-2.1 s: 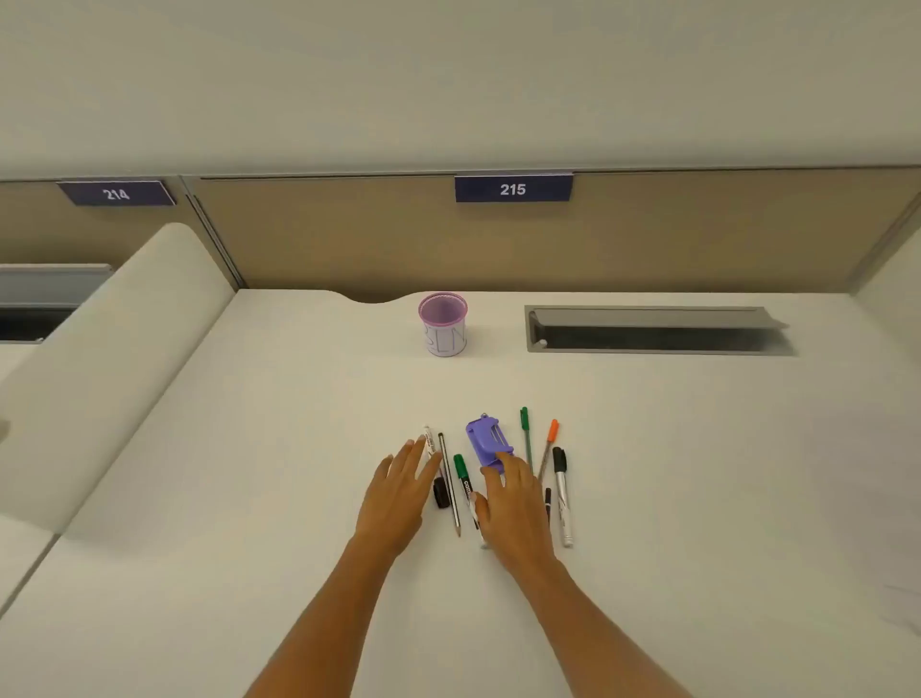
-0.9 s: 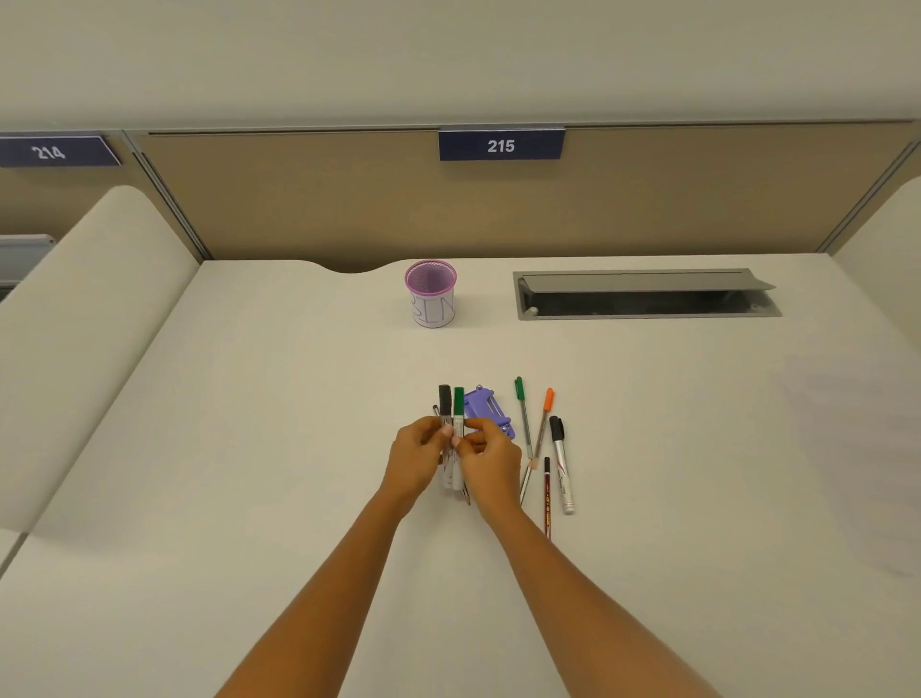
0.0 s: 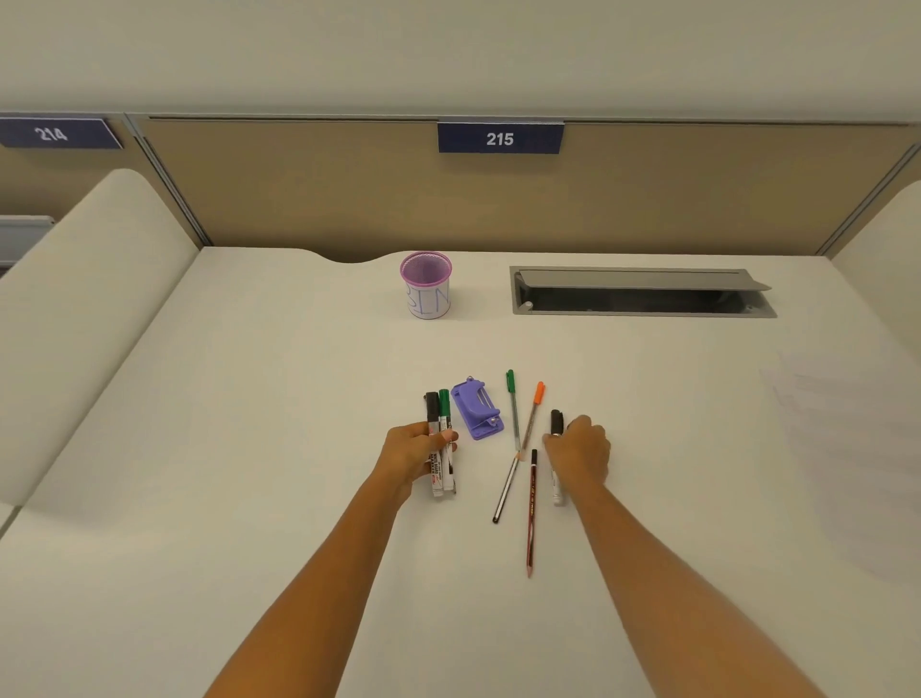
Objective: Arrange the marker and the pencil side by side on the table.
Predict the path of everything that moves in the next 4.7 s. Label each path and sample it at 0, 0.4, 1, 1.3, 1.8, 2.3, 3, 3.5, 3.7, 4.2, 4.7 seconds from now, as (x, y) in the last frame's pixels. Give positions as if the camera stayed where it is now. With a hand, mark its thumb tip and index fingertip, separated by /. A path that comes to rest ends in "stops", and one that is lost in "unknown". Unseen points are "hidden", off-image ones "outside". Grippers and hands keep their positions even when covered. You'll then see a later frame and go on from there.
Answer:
black-capped white marker: (435, 445) (454, 444) (388, 456) (308, 448) (278, 428) (275, 435) (277, 431) stops
green-capped white marker: (448, 442) (465, 437) (393, 452) (315, 445) (305, 439) (294, 432) (290, 401) (290, 423) stops
black-capped white marker: (557, 456) (497, 436) (398, 452) (318, 446) (292, 435) (299, 434) (296, 399) (300, 424) stops
orange-capped pen: (531, 419) (531, 419) (531, 419) (531, 419) (531, 419) (531, 419) (531, 419) (531, 419) (531, 419) (530, 405) (534, 384)
left hand: (450, 436)/(450, 433) (465, 436)/(468, 433) (375, 446)/(392, 442) (303, 439)/(309, 434) (277, 410)/(286, 413) (275, 414)/(274, 416) (293, 395)/(294, 391) (460, 407)/(459, 406) (499, 391)/(497, 385) (506, 391)/(504, 388) (519, 380)/(522, 385)
right hand: (551, 439)/(567, 438) (492, 416)/(490, 410) (384, 432)/(384, 425) (313, 428)/(310, 428) (296, 414)/(300, 423) (294, 416)/(309, 421) (351, 417)/(363, 411) (538, 418)/(543, 420) (535, 408)/(547, 423) (526, 393)/(534, 402) (534, 389)/(530, 392)

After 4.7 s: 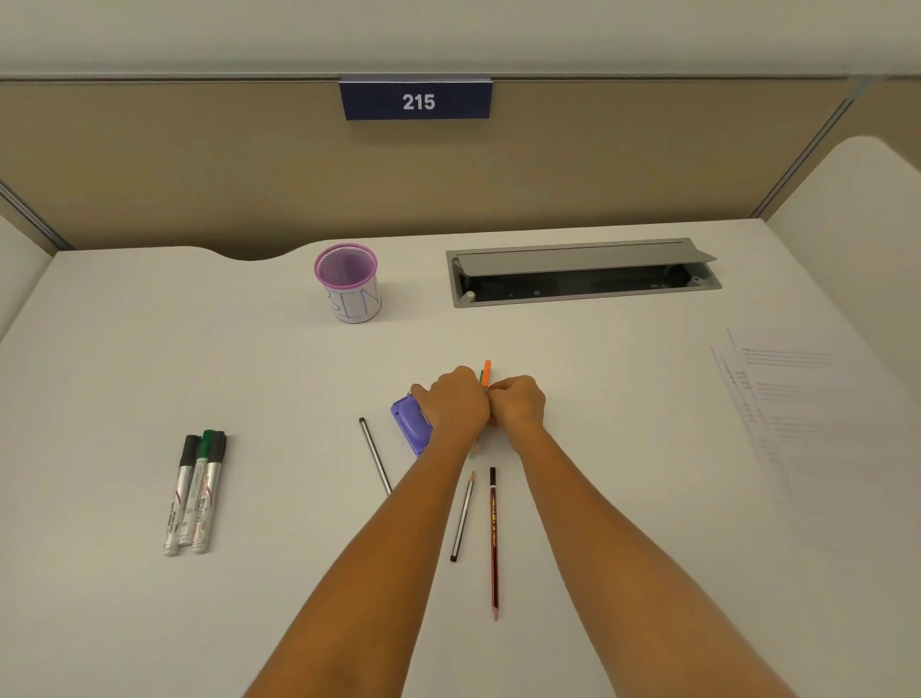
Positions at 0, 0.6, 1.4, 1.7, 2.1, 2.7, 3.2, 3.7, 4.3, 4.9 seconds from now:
green-capped pen: hidden (472, 387) (254, 453) (243, 456) (221, 493) (212, 491) stops
orange-capped pen: (484, 391) (479, 380) (265, 451) (246, 461) (224, 489) stops
long gray pencil: (378, 462) (378, 462) (378, 462) (378, 462) (378, 462) (378, 462) (378, 462) (375, 477) (421, 465) (400, 477)
short gray pencil: (463, 518) (463, 518) (463, 518) (463, 518) (463, 518) (463, 518) (463, 518) (463, 518) (507, 521) (484, 487)
red pencil: (494, 541) (494, 541) (494, 541) (494, 541) (494, 541) (494, 541) (494, 541) (494, 541) (494, 541) (479, 481)
left hand: (466, 391)/(470, 396) (458, 374)/(464, 368) (244, 475)/(252, 461) (217, 462)/(227, 449) (174, 478)/(188, 454) (168, 485)/(173, 466) (323, 478)/(349, 453) (356, 500)/(380, 496) (401, 473)/(412, 468) (388, 469)/(401, 463)
right hand: (483, 398)/(480, 400) (468, 377)/(470, 378) (262, 466)/(262, 452) (246, 451)/(246, 445) (226, 479)/(233, 479) (228, 474)/(240, 472) (375, 462)/(378, 459) (447, 518)/(477, 518) (522, 526)/(503, 525) (492, 489)/(482, 495)

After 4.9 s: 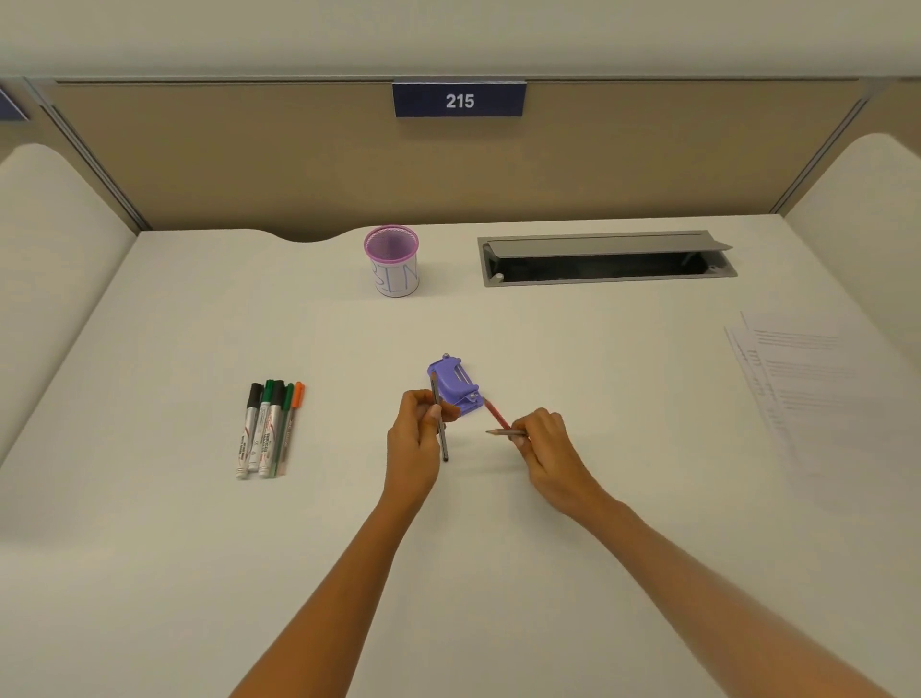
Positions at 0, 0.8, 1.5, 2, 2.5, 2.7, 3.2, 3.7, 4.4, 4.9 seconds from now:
long gray pencil: (439, 417) (438, 409) (413, 416) (382, 403) (228, 413) (194, 429) (191, 436) (206, 434) (215, 437) (223, 437)
short gray pencil: (511, 432) (444, 416) (421, 420) (398, 408) (252, 433) (214, 442) hidden hidden (228, 456) (228, 456)
red pencil: (507, 426) (443, 403) (417, 409) (387, 397) (236, 411) (198, 426) (197, 435) (214, 437) (236, 418) (236, 418)
left hand: (429, 407)/(441, 403) (435, 409)/(442, 399) (417, 422)/(434, 404) (386, 408)/(401, 389) (241, 411)/(261, 409) (195, 424)/(220, 436) (194, 431)/(197, 434) (212, 432)/(210, 434) (213, 437)/(210, 433) (221, 439)/(217, 433)
right hand: (519, 431)/(509, 438) (436, 423)/(422, 393) (415, 439)/(404, 420) (390, 423)/(386, 415) (245, 424)/(249, 421) (201, 437)/(211, 439) (206, 444)/(218, 446) (220, 438)/(231, 436) (262, 415)/(270, 418) (290, 428)/(294, 429)

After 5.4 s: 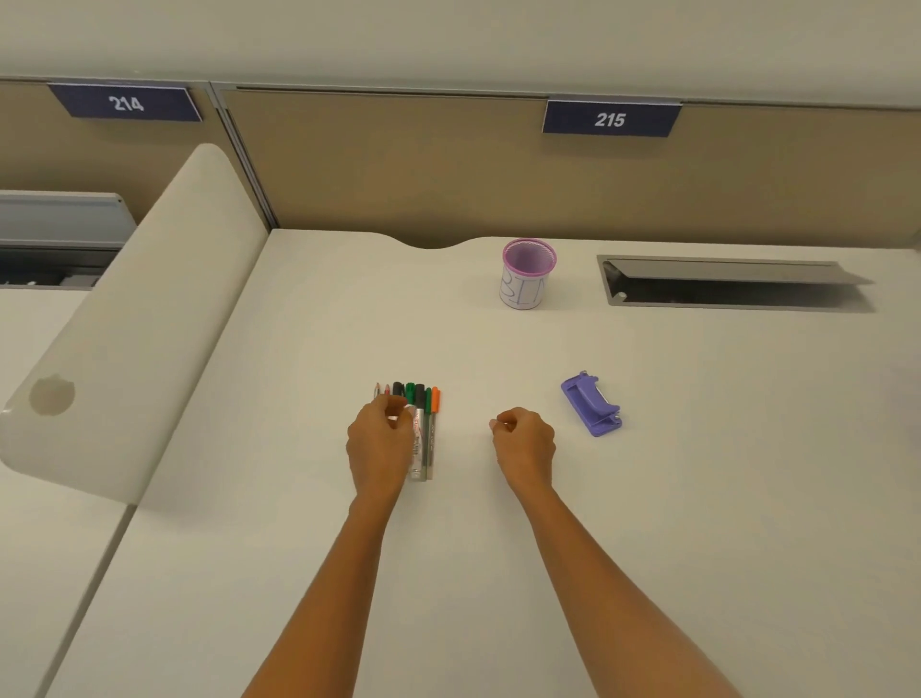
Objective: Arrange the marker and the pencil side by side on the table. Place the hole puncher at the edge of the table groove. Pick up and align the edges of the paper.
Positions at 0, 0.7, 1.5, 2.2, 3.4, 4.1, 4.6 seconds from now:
purple hole puncher: (591, 403) (593, 403) (659, 371) (729, 324) stops
stack of printed paper: outside outside outside outside outside outside (920, 485)
left hand: (411, 406)/(409, 402) (607, 400)/(596, 411) (673, 355)/(658, 356) (714, 306)/(706, 299) (796, 356)/(780, 350) outside/(916, 436) outside/(902, 432)
right hand: (506, 420)/(506, 419) (608, 382)/(596, 364) (680, 357)/(671, 339) (757, 314)/(754, 324) (907, 349)/(916, 354) outside outside

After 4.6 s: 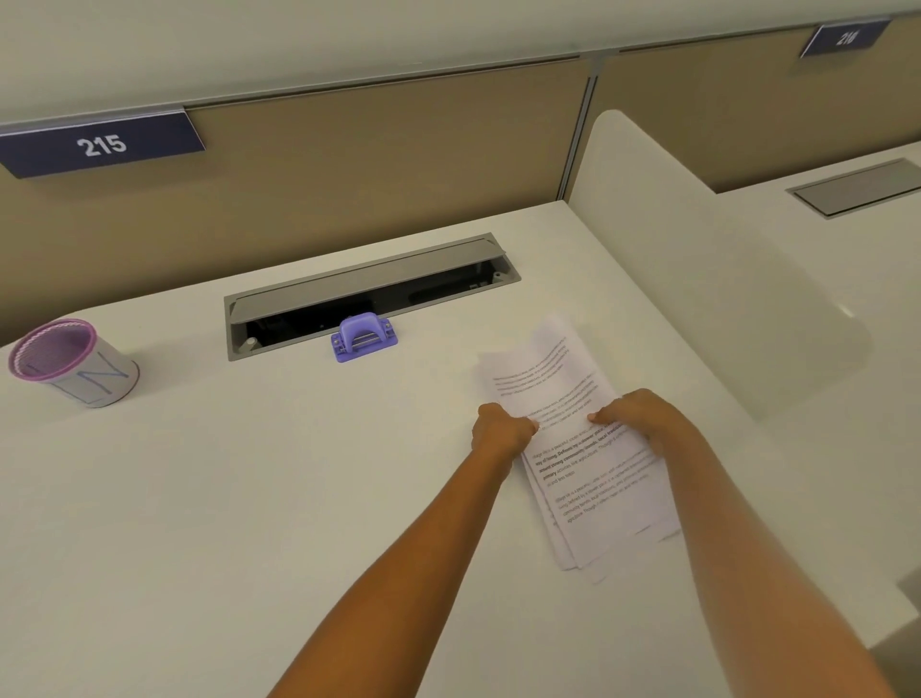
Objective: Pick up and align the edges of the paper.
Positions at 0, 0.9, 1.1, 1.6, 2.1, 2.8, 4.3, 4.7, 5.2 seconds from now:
stack of printed paper: (583, 443) (488, 367) (482, 362) (417, 315) (478, 369) (463, 384) (404, 355) (401, 394) (414, 402)
left hand: (532, 420)/(516, 420) (413, 385)/(412, 354) (403, 381)/(413, 357) (377, 368)/(380, 343) (318, 365)/(324, 343) (340, 395)/(345, 374) (344, 392)/(349, 377) (362, 451)/(355, 436) (317, 458)/(312, 428)
right hand: (590, 420)/(604, 417) (523, 404)/(519, 368) (519, 398)/(515, 364) (507, 400)/(505, 373) (567, 391)/(554, 379) (559, 415)/(556, 390) (516, 428)/(512, 400) (488, 455)/(469, 434) (491, 446)/(491, 420)

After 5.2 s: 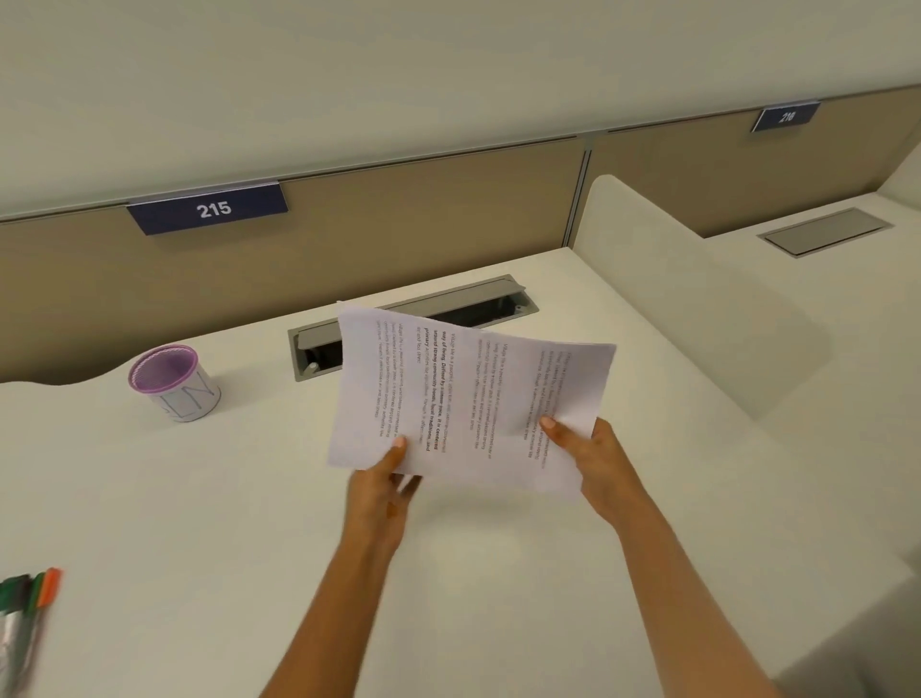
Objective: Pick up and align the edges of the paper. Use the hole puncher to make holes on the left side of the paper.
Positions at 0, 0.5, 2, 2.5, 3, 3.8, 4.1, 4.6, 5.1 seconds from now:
purple hole puncher: hidden (410, 355) (410, 355) (414, 348) (415, 360) (420, 414) stops
stack of printed paper: (468, 400) (476, 444) (510, 431) (549, 435) (539, 429) (505, 449) (493, 447) (496, 436) (485, 429)
left hand: (399, 439)/(390, 419) (385, 460)/(386, 441) (453, 478)/(449, 479) (399, 350)/(392, 341) (407, 360)/(394, 358) (409, 410)/(410, 419) (408, 417)/(412, 426) stops
right hand: (543, 418)/(539, 403) (553, 429)/(534, 420) (544, 445)/(539, 427) (576, 447)/(572, 433) (568, 439)/(563, 428) (537, 458)/(529, 447) (528, 454)/(521, 442) (531, 438)/(522, 423) (522, 431)/(513, 417)

